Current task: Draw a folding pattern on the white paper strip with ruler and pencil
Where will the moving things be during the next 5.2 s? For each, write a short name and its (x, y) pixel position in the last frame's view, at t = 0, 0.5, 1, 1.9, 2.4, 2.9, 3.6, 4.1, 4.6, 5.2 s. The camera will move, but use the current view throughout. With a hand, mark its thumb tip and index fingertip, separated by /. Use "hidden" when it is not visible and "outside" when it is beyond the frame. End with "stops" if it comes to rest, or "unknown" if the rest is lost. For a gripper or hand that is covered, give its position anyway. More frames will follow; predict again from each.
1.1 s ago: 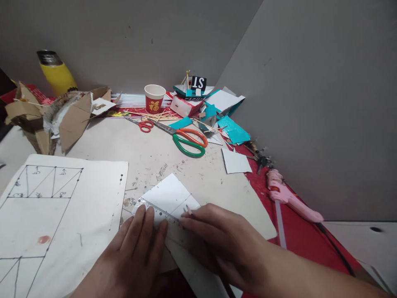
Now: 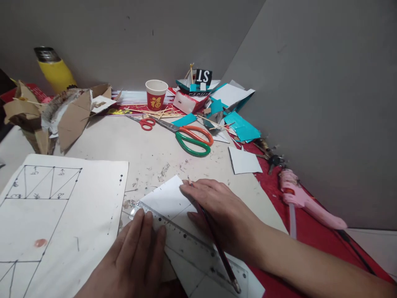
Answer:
left hand: (159, 270)/(162, 234) (154, 272)/(161, 233) (164, 272)/(163, 230) (166, 274)/(162, 232) (168, 277)/(162, 231) (166, 273)/(164, 231) (167, 279)/(166, 232) (164, 280)/(167, 231) (168, 279)/(166, 230) (168, 280)/(166, 230)

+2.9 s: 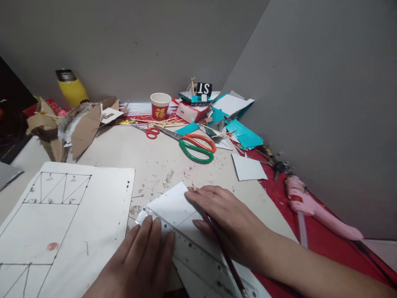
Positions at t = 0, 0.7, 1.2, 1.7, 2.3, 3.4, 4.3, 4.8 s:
red pencil: (219, 242) (221, 244) (221, 244) (221, 246) (222, 245) (225, 241) (194, 186) (186, 188)
left hand: (174, 281)/(170, 237) (174, 286)/(173, 238) (172, 288)/(173, 237) (175, 287)/(173, 236) (175, 289)/(173, 236) (177, 287)/(171, 233) (180, 284)/(171, 232) (181, 286)/(171, 234)
right hand: (198, 218)/(185, 198) (198, 218)/(186, 199) (197, 219)/(187, 198) (199, 216)/(187, 199) (199, 216)/(187, 199) (202, 214)/(188, 196) (156, 206)/(158, 204) (154, 205)/(156, 205)

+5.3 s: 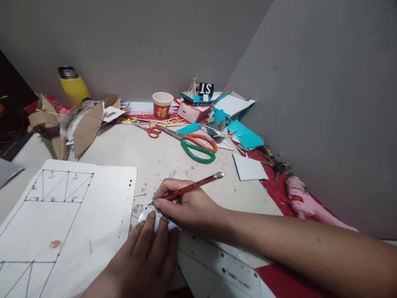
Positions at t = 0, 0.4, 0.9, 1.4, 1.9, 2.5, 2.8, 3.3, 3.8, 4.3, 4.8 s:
red pencil: (189, 188) (189, 186) (191, 184) (191, 183) (196, 184) (202, 189) (207, 190) (214, 193) (220, 199) (226, 201) (224, 190)
left hand: (185, 284)/(174, 231) (185, 284)/(175, 231) (182, 286)/(174, 231) (180, 284)/(175, 232) (179, 283)/(175, 232) (179, 282)/(176, 232) (181, 281)/(176, 232) (179, 281)/(176, 232) (177, 282)/(176, 233) (181, 282)/(175, 232) (178, 280)/(174, 236)
right hand: (157, 205)/(158, 207) (160, 205)/(161, 207) (164, 207)/(165, 206) (167, 208)/(168, 209) (170, 210)/(172, 210) (176, 215)/(180, 215) (178, 215)/(183, 216) (182, 218)/(188, 219) (186, 222)/(190, 222) (192, 223)/(195, 225) (188, 214)/(191, 212)

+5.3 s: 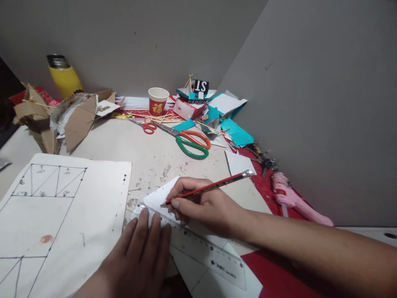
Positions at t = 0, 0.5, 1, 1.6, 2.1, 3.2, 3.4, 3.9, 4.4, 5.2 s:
clear plastic ruler: (187, 243) (187, 242) (187, 242) (187, 242) (188, 242) (189, 240) (189, 243) (221, 213) (165, 242) (142, 254)
red pencil: (208, 188) (187, 185) (183, 184) (183, 184) (184, 184) (250, 289) (250, 295) (303, 276) (192, 251) (253, 183)
left hand: (172, 274)/(167, 229) (174, 274)/(168, 225) (174, 274)/(166, 225) (175, 271)/(167, 226) (175, 271)/(167, 225) (159, 265)/(165, 231) (166, 265)/(165, 234) (149, 215)/(146, 186) (179, 234)/(166, 207) (159, 212)/(149, 208)
right hand: (169, 206)/(171, 205) (153, 200)/(154, 201) (152, 199)/(152, 202) (153, 200)/(152, 203) (153, 200)/(151, 201) (225, 260)/(201, 246) (235, 269)/(200, 249) (262, 241)/(248, 237) outside/(180, 285) (208, 187)/(204, 190)

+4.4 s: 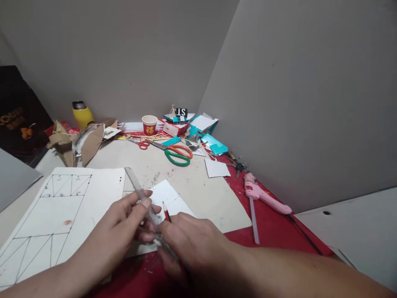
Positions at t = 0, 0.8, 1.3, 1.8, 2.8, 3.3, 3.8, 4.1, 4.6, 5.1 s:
clear plastic ruler: (151, 214) (137, 224) (156, 226) (151, 227) (156, 229) stops
red pencil: (169, 220) (207, 175) (197, 170) (200, 169) (195, 172) (195, 173) (197, 172) stops
left hand: (155, 200)/(154, 196) (148, 197)/(143, 198) (159, 204)/(151, 199) (157, 202)/(141, 185) (157, 204)/(140, 185) (157, 227)/(157, 197) (155, 232)/(156, 197) stops
right hand: (162, 250)/(161, 241) (180, 181)/(180, 184) (173, 173)/(174, 178) (177, 173)/(179, 179) (173, 178)/(175, 183) (173, 178)/(174, 182) (174, 175)/(174, 180) stops

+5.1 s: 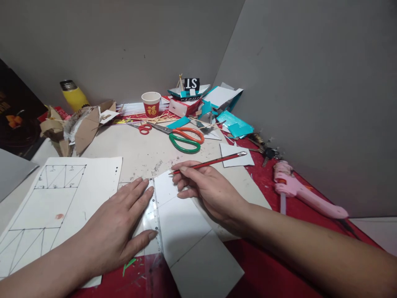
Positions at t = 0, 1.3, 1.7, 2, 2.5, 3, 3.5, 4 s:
clear plastic ruler: (153, 229) (157, 227) (154, 230) (154, 230) (153, 230) (152, 231) (154, 229) (163, 234)
red pencil: (208, 163) (208, 165) (211, 182) (205, 189) (201, 192) (202, 181) (207, 168) (206, 168)
left hand: (151, 230)/(154, 190) (154, 230)/(156, 191) (150, 231)/(155, 197) (150, 230)/(158, 203) (151, 231)/(159, 203) (149, 231)/(153, 198) (153, 231)/(157, 197) (157, 239)/(158, 195)
right hand: (176, 167)/(171, 171) (176, 170)/(172, 171) (170, 192)/(166, 192) (171, 204)/(170, 205) (168, 204)/(167, 208) (168, 195)/(170, 195) (173, 173)/(176, 177) (173, 174)/(176, 178)

